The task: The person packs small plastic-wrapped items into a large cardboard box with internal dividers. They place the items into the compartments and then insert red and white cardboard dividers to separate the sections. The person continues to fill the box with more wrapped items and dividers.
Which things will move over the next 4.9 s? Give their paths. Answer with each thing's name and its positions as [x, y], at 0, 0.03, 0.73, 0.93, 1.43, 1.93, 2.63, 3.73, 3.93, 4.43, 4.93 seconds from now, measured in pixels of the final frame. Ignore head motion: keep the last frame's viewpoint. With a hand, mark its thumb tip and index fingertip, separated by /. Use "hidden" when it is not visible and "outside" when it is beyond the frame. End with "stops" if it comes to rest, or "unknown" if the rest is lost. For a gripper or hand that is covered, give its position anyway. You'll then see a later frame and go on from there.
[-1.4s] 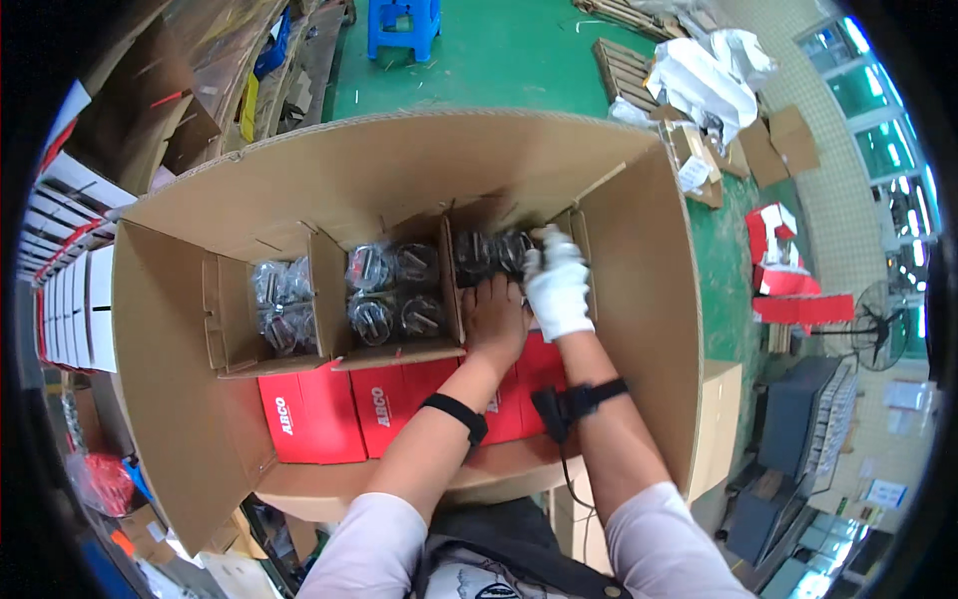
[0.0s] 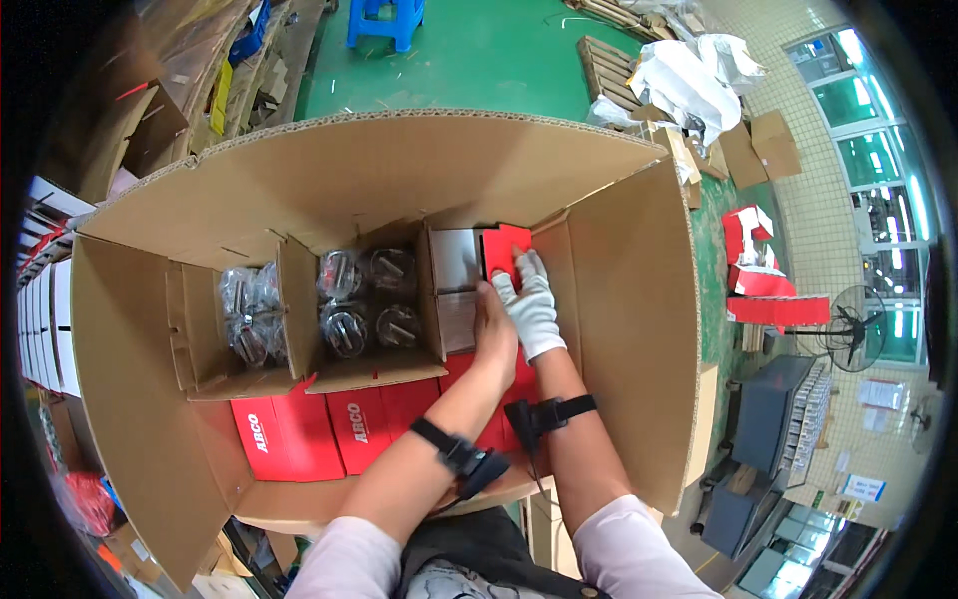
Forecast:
red ARCO box: [367, 307] [367, 307] [367, 307] [367, 307] [367, 307] [364, 313] [386, 299] [370, 302] [376, 301] [350, 305] [363, 294]
left hand: [482, 283]/[486, 282] [476, 278]/[487, 284] [502, 413]/[512, 410] [488, 355]/[477, 320] [492, 288]/[465, 250] [402, 438]/[401, 406] [398, 342]/[379, 304] [356, 297]/[382, 298] [372, 349]/[359, 327] [337, 409]/[352, 397] [351, 299]/[315, 266]
right hand: [496, 276]/[523, 248] [491, 279]/[522, 246] [419, 272]/[426, 269] [477, 264]/[472, 277] [536, 354]/[526, 339] [354, 354]/[367, 348] [368, 254]/[371, 241] [372, 291]/[404, 246] [376, 292]/[398, 245] [281, 296]/[305, 263] [355, 295]/[356, 284]

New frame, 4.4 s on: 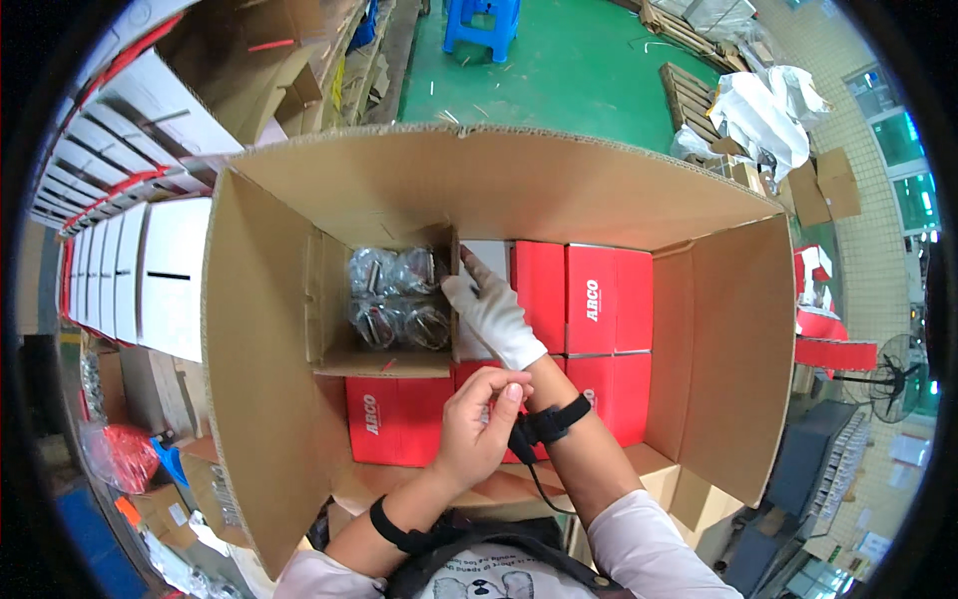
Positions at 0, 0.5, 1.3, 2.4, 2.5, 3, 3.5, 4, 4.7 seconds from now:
red ARCO box: [392, 299] [392, 299] [387, 299] [438, 292] [426, 295] [370, 326] [381, 275] [343, 275] [381, 300]
left hand: [513, 388]/[524, 380] [506, 293]/[475, 256] [381, 367]/[373, 345] [418, 316]/[410, 303] [413, 319]/[407, 307] [390, 329]/[397, 318] [400, 302]/[386, 280] [356, 291]/[320, 265] [416, 289]/[393, 258]
right hand: [450, 277]/[466, 251] [506, 290]/[504, 280] [383, 328]/[392, 328] [422, 268]/[420, 260] [409, 274]/[404, 262] [487, 261]/[495, 236] [428, 279]/[459, 234] [387, 275]/[396, 268] [492, 326]/[485, 313]

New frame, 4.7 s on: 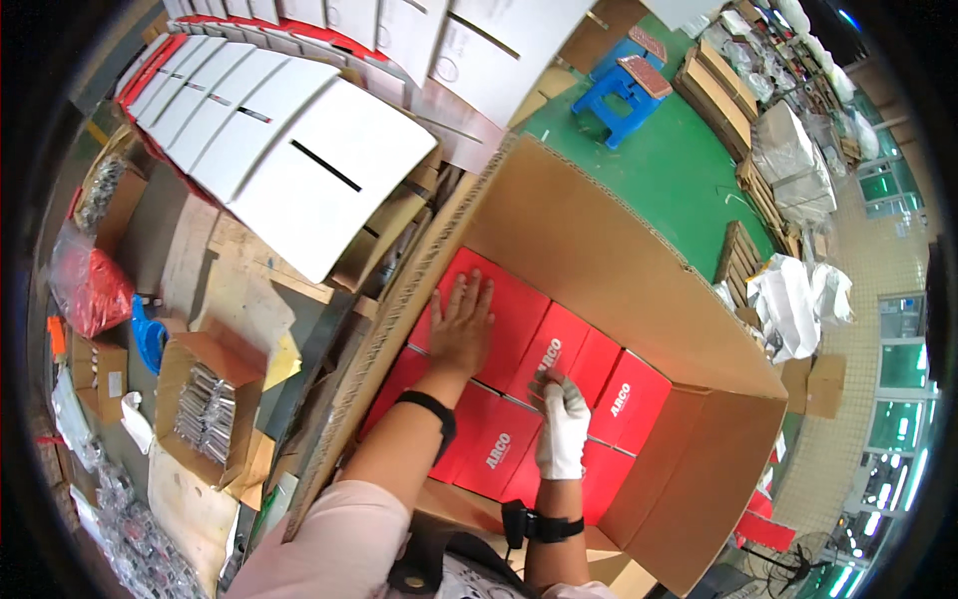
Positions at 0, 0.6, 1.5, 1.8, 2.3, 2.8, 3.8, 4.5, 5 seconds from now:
red ARCO box: [482, 317] [471, 403] [471, 403] [471, 403] [471, 403] [471, 403] hidden hidden hidden
red and white box with dividers: [329, 180] [329, 180] [329, 180] [329, 182] [207, 125] hidden [646, 399] [613, 372] [614, 371]
red and white box with dividers: [254, 120] [254, 120] [309, 119] [306, 105] [182, 92] outside [504, 322] stops
red and white box with dividers: [214, 99] [214, 99] [214, 99] [214, 99] [214, 99] [214, 99] [214, 99] [214, 99] [255, 154]
left hand: [491, 317]/[488, 280] [543, 496]/[543, 463] [297, 152]/[289, 111] [274, 136]/[264, 100] [121, 112]/[167, 66] unknown
right hand: [551, 384]/[547, 371] [579, 444]/[566, 432] [401, 424]/[389, 371] [314, 194]/[348, 197] unknown

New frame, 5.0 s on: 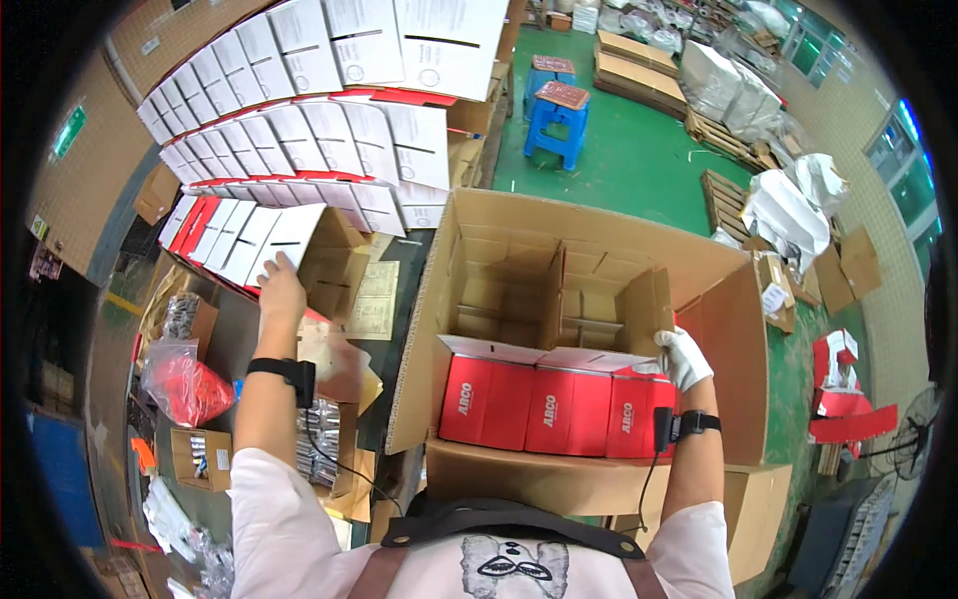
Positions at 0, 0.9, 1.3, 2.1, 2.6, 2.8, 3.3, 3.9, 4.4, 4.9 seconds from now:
red and white box with dividers: [606, 314] [660, 346] [598, 317] [606, 312] stops
red and white box with dividers: [311, 258] [758, 280] [744, 336] [695, 329] [704, 317] stops
red and white box with dividers: [254, 246] [254, 246] [254, 246] [261, 253] [277, 241] [321, 262] [338, 227] [679, 407] stops
left hand: [288, 284]/[278, 255] [644, 220]/[653, 162] [555, 355]/[559, 346] [262, 290]/[204, 264] [248, 275]/[240, 258] [253, 270]/[259, 250] [157, 194]/[186, 180] [461, 423]/[467, 386] [265, 437]/[271, 411] [217, 428]/[226, 414]
right hand: [657, 335]/[648, 320] [778, 400]/[791, 387] [784, 405]/[791, 392] [658, 388]/[661, 375] [674, 318]/[664, 298] [456, 321]/[422, 276] [487, 246]/[491, 239] [718, 459]/[721, 453] [683, 524]/[682, 483] [228, 330]/[233, 319]

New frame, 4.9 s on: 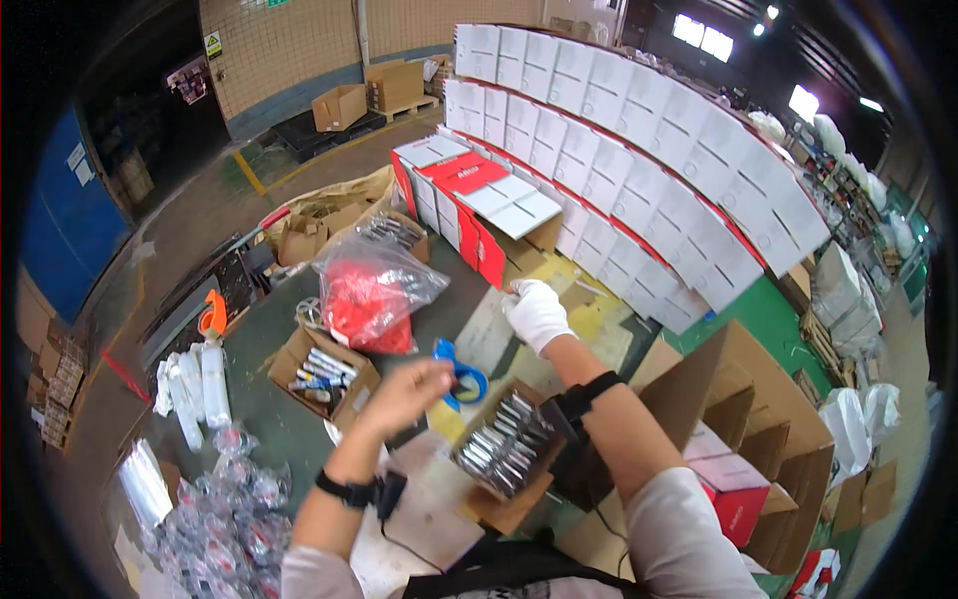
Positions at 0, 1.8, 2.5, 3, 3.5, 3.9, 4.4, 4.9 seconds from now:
red and white box with dividers: [516, 232] [566, 501] outside outside [740, 511] [733, 502] hidden hidden
red and white box with dividers: [486, 205] hidden hidden [285, 565] [380, 554] [490, 567] [573, 595] [708, 461]
left hand: [447, 381]/[452, 371] [324, 416]/[349, 383] [295, 584]/[321, 565] [246, 514]/[273, 503] [283, 495]/[307, 479] [401, 525]/[409, 500] [561, 511]/[556, 485] [487, 517]/[483, 519]
right hand: [507, 299]/[511, 293] [659, 569]/[659, 552] outside unknown

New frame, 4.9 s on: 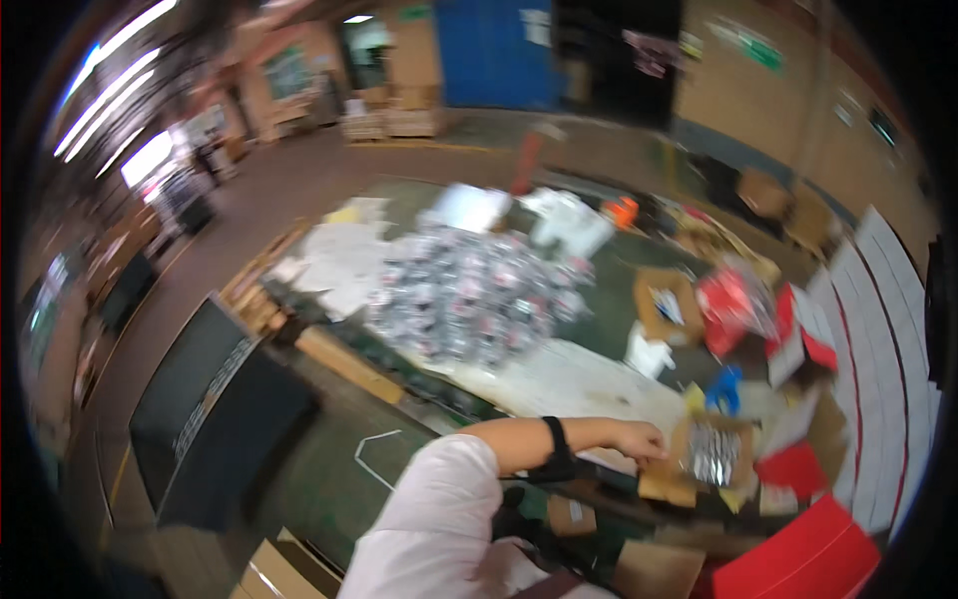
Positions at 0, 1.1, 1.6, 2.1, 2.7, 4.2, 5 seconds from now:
red and white box with dividers: [793, 557] [748, 587] [737, 598] stops
plastic-wrapped metal items: hidden hidden hidden [534, 273] [507, 276] [788, 583] hidden
plastic-wrapped metal items: hidden hidden hidden hidden [471, 355] [696, 495] [778, 583]
left hand: [666, 457]/[652, 462] [642, 494]/[640, 500] [623, 483]/[626, 485] [483, 302]/[456, 273] [466, 375]/[469, 345] [674, 513]/[677, 483] outside/[767, 592]
right hand: outside [760, 585]/outside [749, 577]/[777, 575] [762, 510]/[755, 500] [495, 280]/[512, 276] [799, 570]/[791, 577] unknown

